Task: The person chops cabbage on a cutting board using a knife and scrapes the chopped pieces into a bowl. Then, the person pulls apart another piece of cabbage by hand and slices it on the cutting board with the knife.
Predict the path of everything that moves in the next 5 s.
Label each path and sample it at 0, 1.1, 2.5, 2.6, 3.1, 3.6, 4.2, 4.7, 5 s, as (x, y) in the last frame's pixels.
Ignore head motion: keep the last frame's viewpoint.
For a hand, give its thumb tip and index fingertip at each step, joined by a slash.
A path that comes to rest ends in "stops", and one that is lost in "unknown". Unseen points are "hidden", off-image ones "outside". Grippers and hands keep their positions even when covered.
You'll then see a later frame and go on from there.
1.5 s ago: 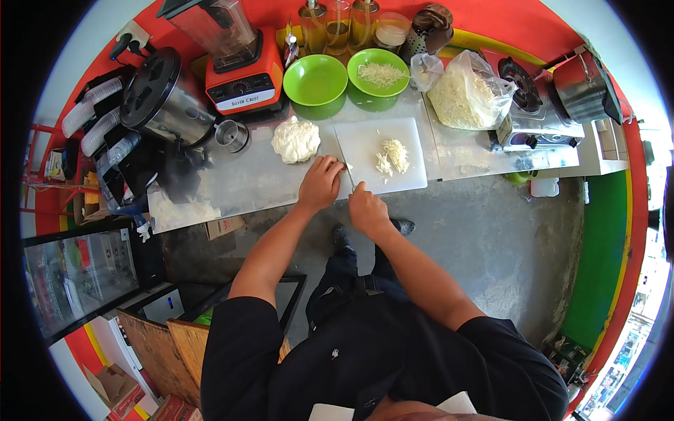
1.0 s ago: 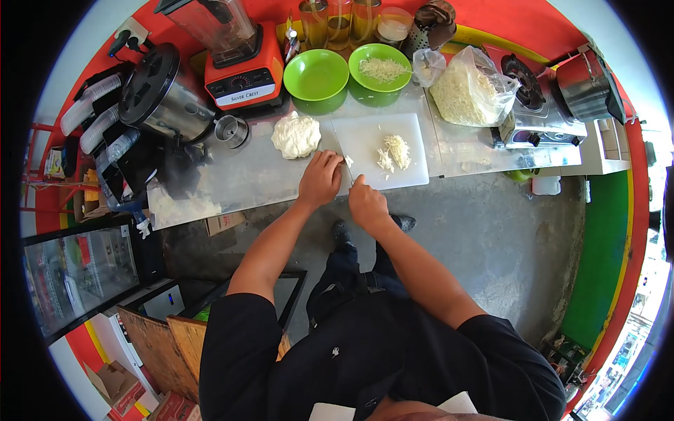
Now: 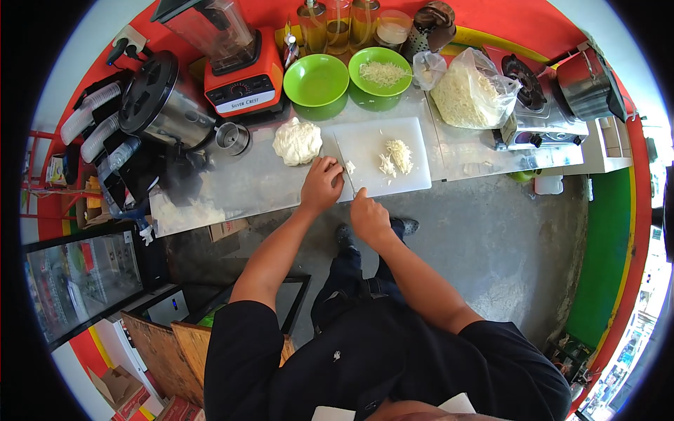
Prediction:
kitchen knife: (345, 168) (343, 166) (340, 163) (347, 161) (370, 164) (378, 170) (418, 139) (438, 123) (432, 122)
white cutting board: (377, 158) (377, 158) (377, 158) (377, 158) (377, 158) (377, 158) (376, 155) (386, 151) (390, 142)
pile of chopped cabbage: (397, 158) (397, 158) (397, 158) (397, 158) (397, 158) (397, 158) (397, 158) (409, 147) (417, 136)
left hand: (339, 175)/(340, 172) (339, 173)/(336, 170) (338, 172)/(336, 170) (338, 171)/(336, 170) (333, 172)/(334, 164) (336, 172)/(336, 165) (342, 177)/(320, 168) (340, 169)/(341, 173) (342, 154)/(348, 154)
right hand: (358, 208)/(363, 202) (354, 208)/(360, 203) (348, 204)/(358, 199) (350, 198)/(360, 195) (375, 202)/(386, 199) (396, 203)/(403, 198) (438, 170)/(442, 170) (448, 148)/(449, 155) (446, 145)/(447, 148)

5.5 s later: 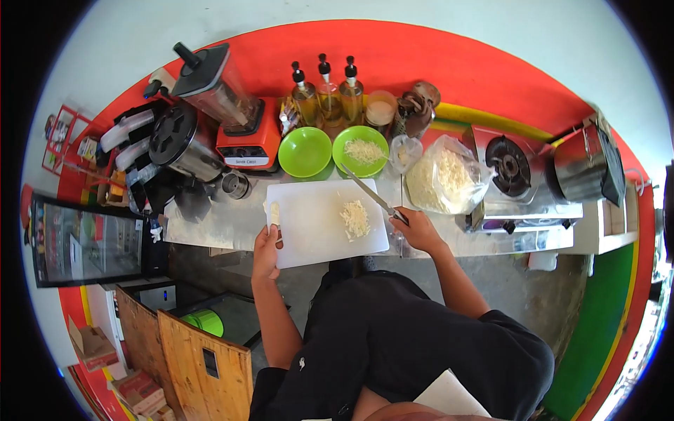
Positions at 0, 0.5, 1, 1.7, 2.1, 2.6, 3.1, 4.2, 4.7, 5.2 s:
kitchen knife: (373, 195) (353, 174) (357, 164) (361, 161) (338, 171) (362, 158) (320, 176) (351, 161) (351, 161) (372, 155)
white cutting board: (326, 221) (302, 181) (305, 177) (310, 174) (313, 175) (316, 175) (320, 173) stops
pile of chopped cabbage: (355, 219) (329, 161) (336, 155) (334, 155) (338, 153) (367, 150) stops
left hand: (273, 224)/(282, 224) (272, 199)/(269, 201) (284, 191)/(278, 194) (288, 189)/(281, 192) (291, 189)/(285, 191) (295, 189)/(287, 191) (298, 190)/(290, 191) (299, 186)/(292, 187) (297, 187)/(291, 188) (294, 188)/(287, 191)
right hand: (393, 220)/(394, 218) (373, 199)/(376, 195) (376, 186)/(380, 189) (374, 182)/(378, 185) (362, 193)/(363, 194) (377, 178)/(381, 181) (347, 198)/(350, 195) (361, 184)/(368, 185) (370, 181)/(374, 182) (385, 175)/(386, 181)

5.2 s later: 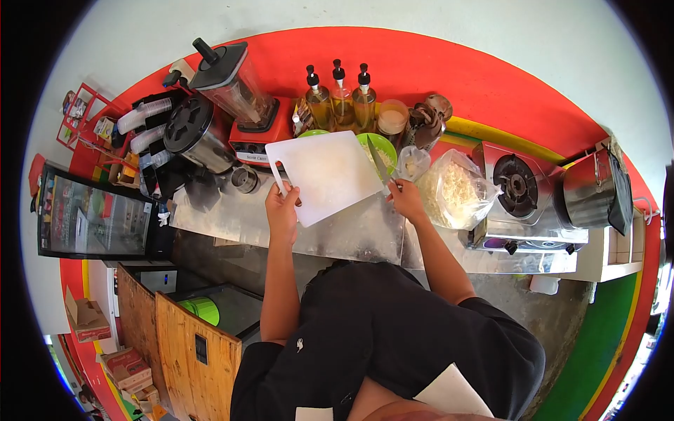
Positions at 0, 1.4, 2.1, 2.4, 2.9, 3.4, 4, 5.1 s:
kitchen knife: (379, 163) (388, 173) (400, 167) (394, 171) (392, 205) (386, 228) (393, 215) (379, 222)
white cutting board: (325, 175) (328, 156) (334, 162) (331, 167) (340, 214) (346, 235) (351, 224) (348, 232)
left hand: (298, 189)/(291, 190) (300, 177)/(291, 180) (304, 180)/(297, 183) (302, 189)/(296, 194) (299, 218)/(292, 217) (313, 235)/(311, 231) (322, 239)/(313, 220) (294, 211)/(276, 188)
right hand: (390, 184)/(391, 189) (390, 169)/(383, 183) (404, 189)/(405, 199) (400, 194)/(406, 200) (403, 230)/(401, 235) (394, 254)/(392, 260) (392, 243)/(399, 245) (327, 216)/(330, 210)

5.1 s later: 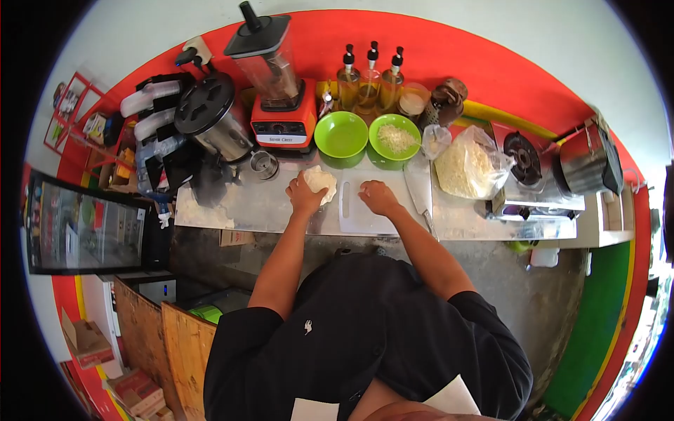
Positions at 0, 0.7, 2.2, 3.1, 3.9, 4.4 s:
large cabbage chunk: (318, 185) (347, 169) (412, 146) (424, 143) (429, 147) (435, 137)
left hand: (323, 193)/(303, 170) (347, 175)/(346, 148) (386, 157)/(390, 147) (404, 169)/(411, 155) (413, 180)/(409, 165) (396, 155)/(394, 137)
right hand: (361, 194)/(363, 188) (353, 177)/(353, 171) (414, 150)/(413, 140) (416, 147)/(421, 145) (418, 150)/(426, 152) (418, 151)/(436, 144)

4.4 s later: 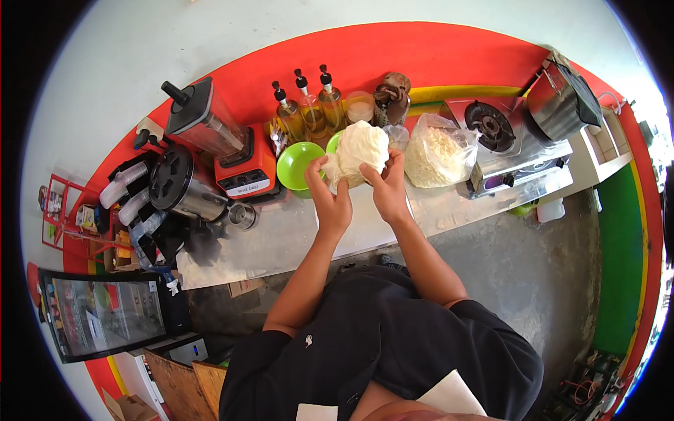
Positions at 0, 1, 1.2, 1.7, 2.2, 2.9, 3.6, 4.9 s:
large cabbage chunk: (360, 152) (355, 182) (347, 183) (290, 219) (270, 245) (253, 270) (247, 291) (274, 240)
cabbage leaf piece: hidden hidden hidden hidden hidden hidden (224, 296) (263, 250)
left hand: (342, 177)/(332, 161) (346, 175)/(338, 161) (342, 180)/(333, 165) (278, 211)/(272, 202) (250, 246)/(245, 242) (231, 275)/(230, 268) (231, 291)/(232, 280) (273, 248)/(273, 245)
right hand: (362, 166)/(380, 150) (361, 166)/(367, 159) (346, 167)/(360, 164) (279, 201)/(296, 193) (260, 235)/(270, 220) (243, 253)/(251, 239) (237, 281)/(233, 264) (276, 241)/(265, 218)

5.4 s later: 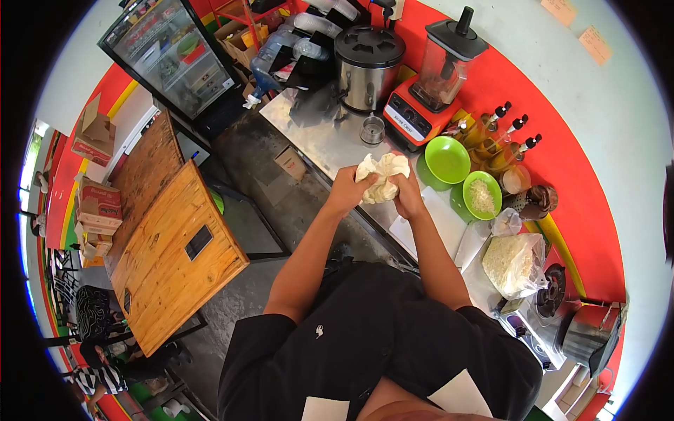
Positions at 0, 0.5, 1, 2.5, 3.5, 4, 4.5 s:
kitchen knife: (471, 245) (471, 245) (471, 245) (471, 245) (469, 251) (456, 254) (448, 260)
large cabbage chunk: (389, 175) (394, 173) (390, 184) (397, 186) stops
cabbage leaf piece: (365, 171) (360, 174) (340, 178) (442, 244) (441, 252) stops
left hand: (377, 177)/(379, 174) (370, 172)/(369, 166) (345, 173)/(344, 170) (439, 241)/(447, 236) (441, 251)/(447, 248) (438, 250)/(445, 250) (441, 248)/(440, 249)
right hand: (390, 179)/(391, 154) (400, 169)/(398, 151) (378, 191)/(399, 164) (448, 253)/(451, 251) (452, 276)/(459, 276) (443, 280)/(447, 283) (436, 280)/(437, 288)

